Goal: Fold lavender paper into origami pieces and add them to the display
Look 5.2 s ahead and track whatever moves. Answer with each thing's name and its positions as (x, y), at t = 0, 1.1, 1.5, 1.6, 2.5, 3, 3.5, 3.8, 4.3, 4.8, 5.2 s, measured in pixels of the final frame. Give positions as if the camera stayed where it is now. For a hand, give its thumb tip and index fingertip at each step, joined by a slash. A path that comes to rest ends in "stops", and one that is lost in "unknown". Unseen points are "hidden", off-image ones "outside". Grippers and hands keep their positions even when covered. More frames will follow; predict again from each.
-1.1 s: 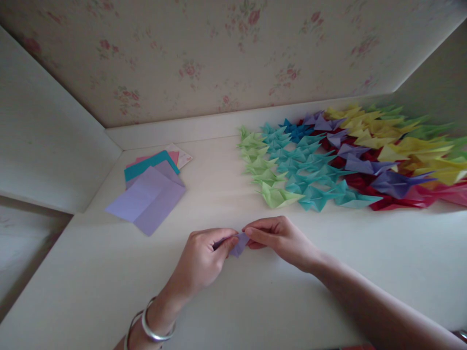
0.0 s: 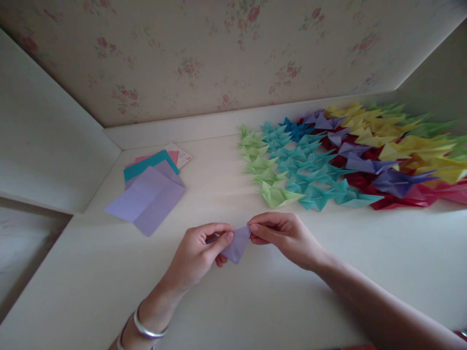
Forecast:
lavender origami boat: (236, 244) (238, 243) (239, 243) (239, 244) (238, 248) (242, 254) (242, 248) (244, 245) (243, 251) (243, 251) (246, 243)
left hand: (235, 235)/(236, 234) (234, 234)/(241, 236) (236, 237)/(242, 239) (237, 237)/(241, 240) (237, 240)/(244, 246) (239, 243)/(249, 249) (238, 239)/(246, 246) (237, 240)/(246, 244) (240, 240)/(247, 244) (238, 240)/(245, 246) (238, 237)/(244, 233)
right hand: (250, 227)/(245, 231) (245, 226)/(242, 232) (247, 229)/(244, 235) (247, 231)/(244, 235) (246, 236)/(242, 243) (245, 239)/(241, 251) (249, 233)/(238, 229) (249, 228)/(242, 223) (244, 239)/(241, 243) (245, 235)/(239, 243) (249, 227)/(242, 226)

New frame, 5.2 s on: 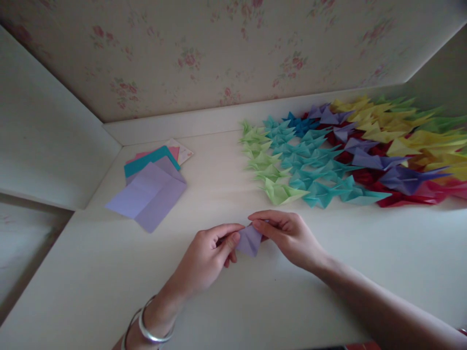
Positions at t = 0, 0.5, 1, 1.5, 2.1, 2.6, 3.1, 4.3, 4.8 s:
lavender origami boat: (249, 240) (249, 230) (242, 234) (242, 219) (252, 224) (243, 232) (242, 233) (237, 240) (242, 243)
left hand: (241, 234)/(246, 231) (238, 232)/(243, 228) (245, 237)/(247, 220) (241, 229)/(252, 221) (249, 236)/(253, 220) (235, 242)/(248, 219) (240, 236)/(243, 212) (236, 229)/(232, 218) (236, 232)/(237, 227)
right hand: (252, 224)/(245, 223) (257, 218)/(253, 225) (255, 223)/(252, 221) (246, 241)/(244, 229) (249, 232)/(248, 231) (246, 247)/(242, 237) (258, 235)/(243, 224) (252, 244)/(234, 238) (259, 246)/(241, 234)

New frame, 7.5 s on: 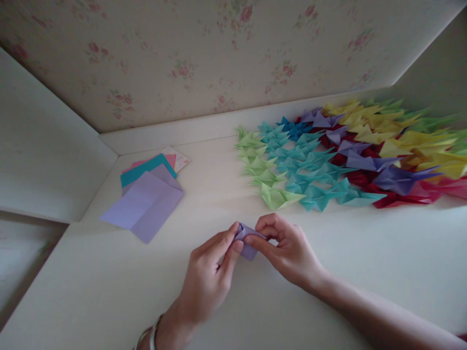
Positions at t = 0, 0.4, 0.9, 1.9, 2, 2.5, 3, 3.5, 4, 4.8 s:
lavender origami boat: (247, 241) (243, 248) (242, 246) (244, 245) (243, 245) (241, 245) (239, 242) (239, 242) (238, 240) (243, 259)
left hand: (237, 245)/(244, 224) (234, 242)/(241, 231) (233, 238)/(236, 227) (239, 246)/(243, 260) (240, 245)/(244, 260) (240, 241)/(242, 258) (251, 257)/(250, 250) (251, 254)/(248, 249) (246, 251)/(248, 243) (232, 248)/(241, 251)
right hand: (247, 237)/(256, 235) (245, 241)/(252, 239) (247, 235)/(245, 235) (249, 242)/(252, 259) (250, 242)/(251, 258) (247, 246)/(240, 246) (248, 246)/(242, 239) (246, 245)/(242, 243) (248, 240)/(240, 237) (261, 252)/(251, 250)

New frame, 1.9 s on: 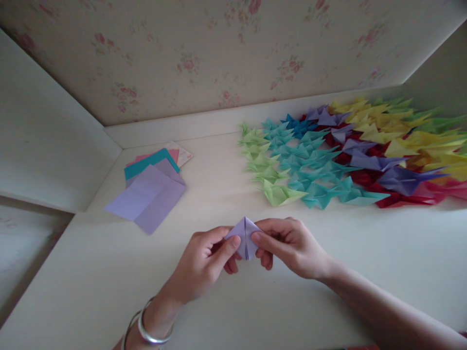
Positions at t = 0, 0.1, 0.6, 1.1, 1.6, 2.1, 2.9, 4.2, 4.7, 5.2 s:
lavender origami boat: (245, 238) (245, 238) (242, 239) (241, 235) (241, 235) (240, 234) (245, 251) (245, 239) (247, 238) (247, 250)
left hand: (240, 239)/(244, 253) (241, 238)/(245, 253) (241, 234)/(243, 251) (253, 250)/(251, 243) (253, 248)/(249, 242) (248, 244)/(249, 237) (234, 241)/(243, 244) (243, 241)/(250, 239) (245, 240)/(245, 260) (244, 244)/(240, 263)
right hand: (251, 235)/(253, 252) (251, 235)/(252, 251) (249, 239)/(242, 239) (249, 239)/(244, 233) (248, 239)/(243, 237) (250, 234)/(242, 231) (262, 245)/(253, 243) (251, 234)/(244, 230) (250, 233)/(247, 230) (249, 236)/(248, 248)

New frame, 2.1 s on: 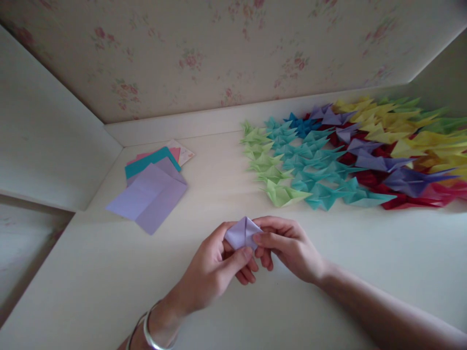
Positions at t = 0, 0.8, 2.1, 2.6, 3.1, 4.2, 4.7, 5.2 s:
lavender origami boat: (243, 235) (249, 253) (248, 240) (250, 239) (251, 252) (245, 225) (247, 235) (243, 225)
left hand: (251, 246)/(252, 238) (238, 243)/(247, 246) (246, 242)/(253, 240) (248, 241)/(248, 262) (248, 245)/(243, 265) (236, 226)/(240, 226) (237, 234)/(245, 235) (229, 222)/(232, 224)
right hand: (254, 235)/(245, 232) (267, 247)/(257, 245) (255, 235)/(247, 231) (254, 235)/(250, 231) (252, 237)/(251, 249) (253, 235)/(247, 224) (253, 231)/(246, 234) (267, 215)/(262, 221)

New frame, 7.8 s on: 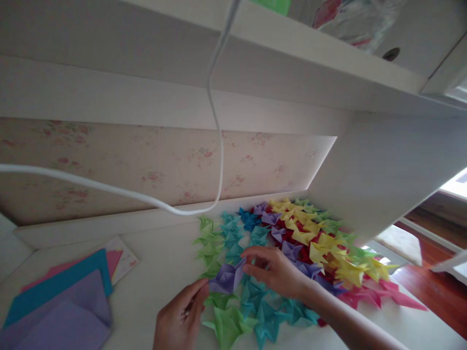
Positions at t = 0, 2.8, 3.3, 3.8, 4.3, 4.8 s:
creased lavender paper sheet: (62, 329) outside outside outside outside outside
left hand: (207, 289)/(209, 281) outside outside outside outside outside

